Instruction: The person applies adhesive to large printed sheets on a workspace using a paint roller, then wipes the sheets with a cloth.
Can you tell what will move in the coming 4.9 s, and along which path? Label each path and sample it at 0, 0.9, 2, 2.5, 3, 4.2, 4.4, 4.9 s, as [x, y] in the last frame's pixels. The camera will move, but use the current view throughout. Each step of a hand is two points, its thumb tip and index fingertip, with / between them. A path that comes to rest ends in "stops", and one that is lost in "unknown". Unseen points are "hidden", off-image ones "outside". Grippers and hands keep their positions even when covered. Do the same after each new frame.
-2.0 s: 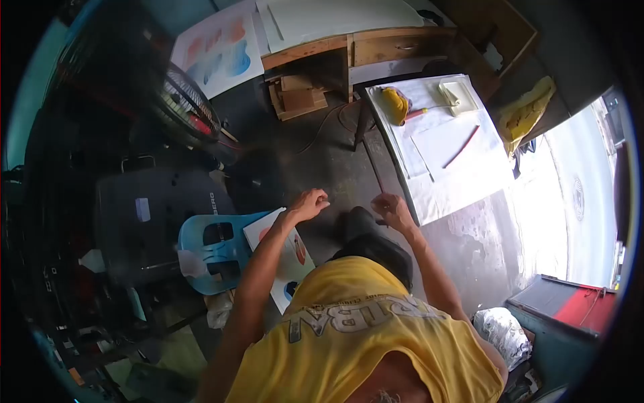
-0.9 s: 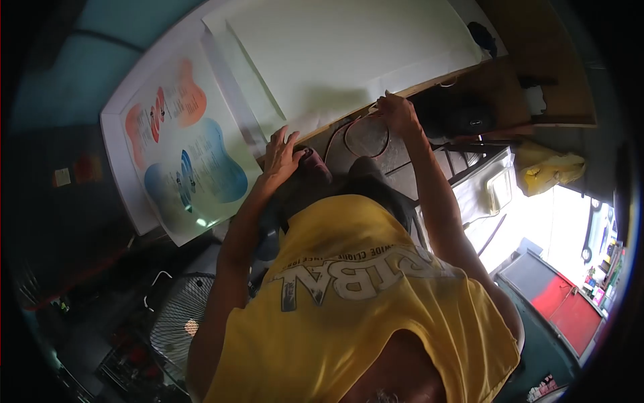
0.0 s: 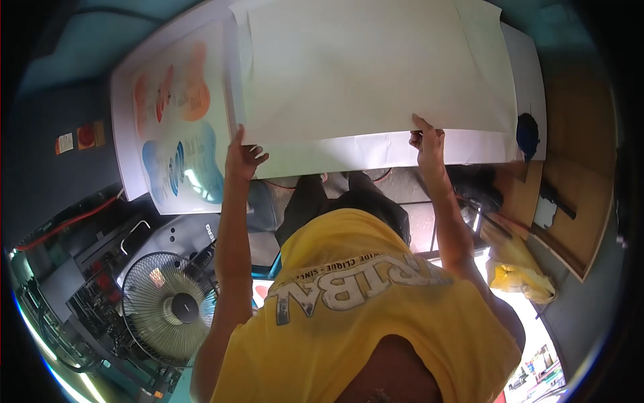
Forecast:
large sheet with blue and orange print and white back: [370, 65] outside [368, 18] [376, 25] [378, 26] [386, 39] [387, 45] [415, 20]
yellow and purple cloth: [388, 284] [388, 284] [388, 284] [388, 284] [388, 284] [388, 284] [388, 278] [403, 273]
left hand: [240, 127]/[253, 133] [328, 32]/[328, 8] [330, 59]/[330, 37] [305, 59]/[297, 39] [259, 60]/[243, 49] [273, 55]/[275, 60] [276, 50]/[276, 45] outside
right hand: [419, 113]/[416, 121] [368, 12]/outside [335, 51]/[341, 27] [447, 42]/[456, 27] [448, 41]/[457, 28] [407, 296]/[418, 301] [378, 283]/[396, 281] [403, 274]/[411, 271]

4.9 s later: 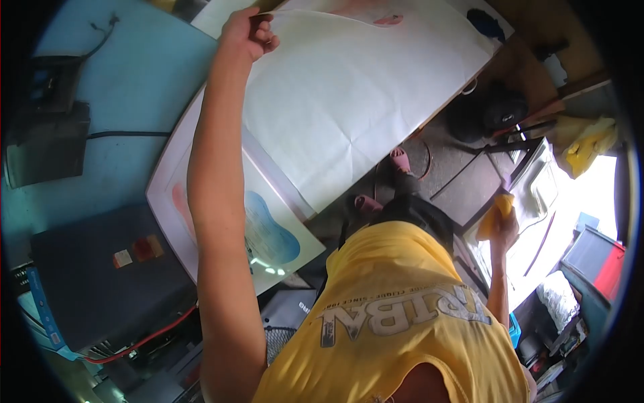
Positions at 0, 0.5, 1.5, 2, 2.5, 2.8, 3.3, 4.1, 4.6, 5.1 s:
large sheet with blue and orange print and white back: [337, 12] outside [368, 55] [194, 55] [221, 52] [230, 39] [250, 37] [368, 98] [372, 95] [376, 102]
yellow and purple cloth: [497, 215] [431, 131] outside [291, 47] [357, 136] [296, 82] [369, 78] [530, 107] [529, 260] [520, 259]
left hand: [258, 10]/[263, 17] [282, 13]/[287, 23] [292, 108]/[291, 113] [56, 104]/[47, 117] [60, 126]/[55, 162] [94, 93]/[89, 113] [106, 115]/[100, 124] [283, 144]/[286, 146] [313, 138]/[286, 115] [320, 128]/[300, 102]
right hand: [496, 212]/[501, 204] [433, 130]/[433, 115] outside [295, 62]/[286, 58] [353, 147]/[346, 152] [297, 95]/[290, 98] [516, 94]/[516, 97] [520, 122]/[517, 125] [528, 268]/[530, 264] [504, 233]/[514, 226]

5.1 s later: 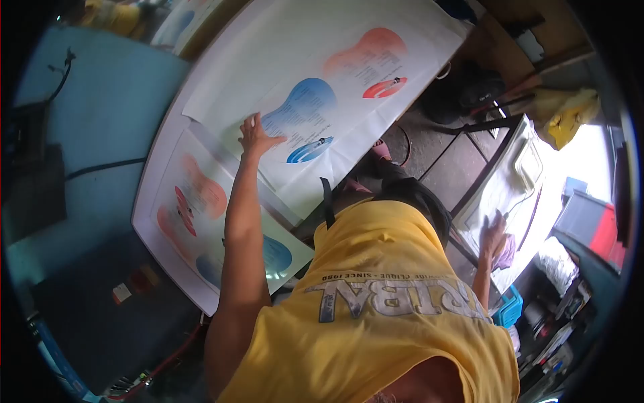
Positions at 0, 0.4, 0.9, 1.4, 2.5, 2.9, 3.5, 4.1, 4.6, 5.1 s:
large sheet with blue and orange print and white back: [337, 104] [347, 100] [339, 42] [363, 78] [343, 100] [343, 83] [345, 79] [335, 77] [354, 59] [354, 59]
left hand: [283, 140]/[259, 117] [277, 132]/[256, 110] [257, 114]/[253, 112] [329, 171]/[331, 167] [306, 190]/[306, 193] [306, 186]/[306, 189] [306, 186]/[306, 191] [320, 181]/[309, 165] [332, 184]/[337, 152] [334, 187]/[344, 151]
right hand: [487, 219]/[497, 211] [387, 133]/[385, 126] [386, 77]/[384, 88] [408, 75]/[404, 78] [419, 90]/[417, 93] [422, 90]/[420, 93] [422, 89]/[420, 92] [417, 89]/[420, 94] [509, 163]/[516, 160] [503, 224]/[505, 227]

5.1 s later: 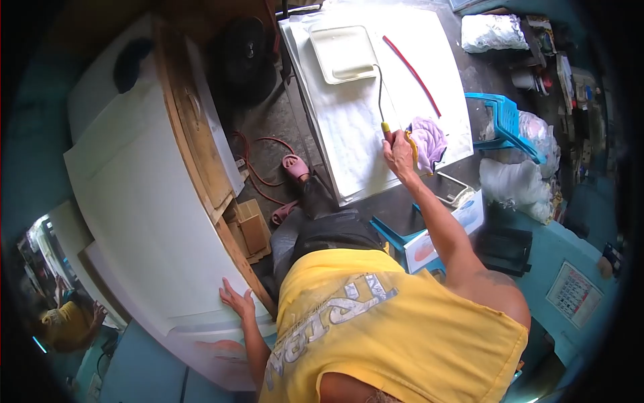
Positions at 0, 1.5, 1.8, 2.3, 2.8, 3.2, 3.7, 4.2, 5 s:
paint roller with yellow and red handle: [380, 103] [375, 100] [381, 103] [393, 98] [390, 101] [384, 105] [377, 109] [374, 110] [234, 216]
right hand: [385, 141]/[393, 137] [387, 107]/[375, 115] [392, 111]/[384, 124] [390, 125]/[399, 120] [386, 122]/[383, 124] [393, 124]/[374, 127] [389, 128]/[372, 130] [373, 127]/[369, 133] [294, 214]/[287, 207]

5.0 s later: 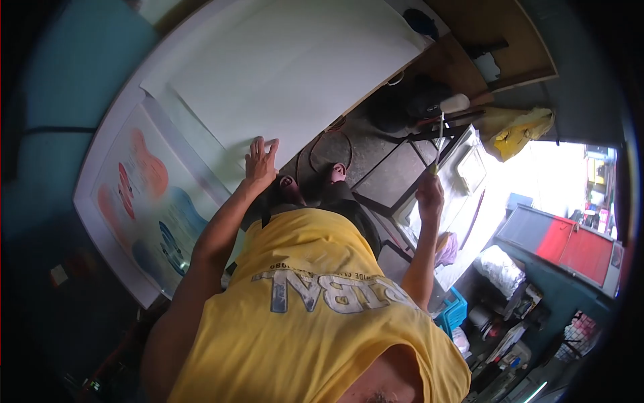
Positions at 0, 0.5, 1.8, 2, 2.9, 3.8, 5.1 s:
paint roller with yellow and red handle: [441, 139] [345, 76] [318, 63] [335, 80] [351, 70] [385, 82] [379, 34]
left hand: [274, 171]/[276, 139] [273, 166]/[269, 139] [252, 158]/[242, 117] [252, 158]/[241, 116] [264, 142]/[257, 96] stops
right hand: [434, 179]/[425, 173] [367, 107]/[366, 105] [344, 85]/[344, 82] [366, 105]/[361, 99] [379, 97]/[375, 89] [410, 107]/[409, 104] [403, 57]/[399, 53]

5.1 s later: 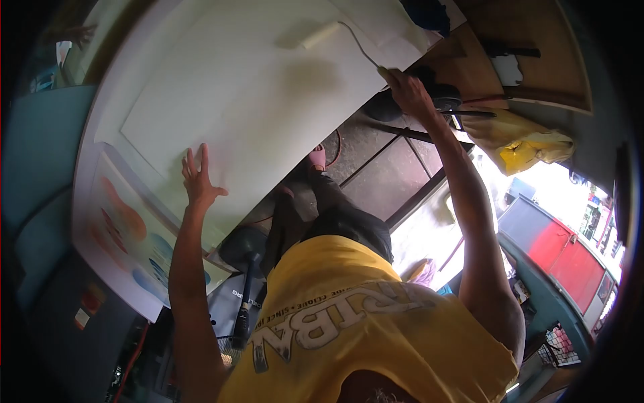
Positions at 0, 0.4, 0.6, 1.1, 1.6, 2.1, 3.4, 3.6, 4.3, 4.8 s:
paint roller with yellow and red handle: [358, 44] [391, 83] [409, 100] [370, 34] [411, 76] [366, 26] [259, 114] [288, 139] [241, 136] [319, 214]
left hand: [223, 193]/[204, 144] [223, 192]/[205, 144] [224, 193]/[204, 144] [224, 192]/[206, 144] [224, 193]/[206, 144] [224, 193]/[206, 144] [224, 192]/[198, 156] [212, 196]/[199, 156] [209, 194]/[186, 163] [185, 188]/[175, 164]
right hand: [391, 81]/[386, 73] [419, 120]/[417, 111] [438, 141]/[437, 132] [398, 65]/[394, 59] [440, 117]/[437, 107] [397, 59]/[391, 48] [287, 142]/[294, 141] [319, 174]/[321, 170] [269, 162]/[276, 159] [340, 242]/[339, 235]

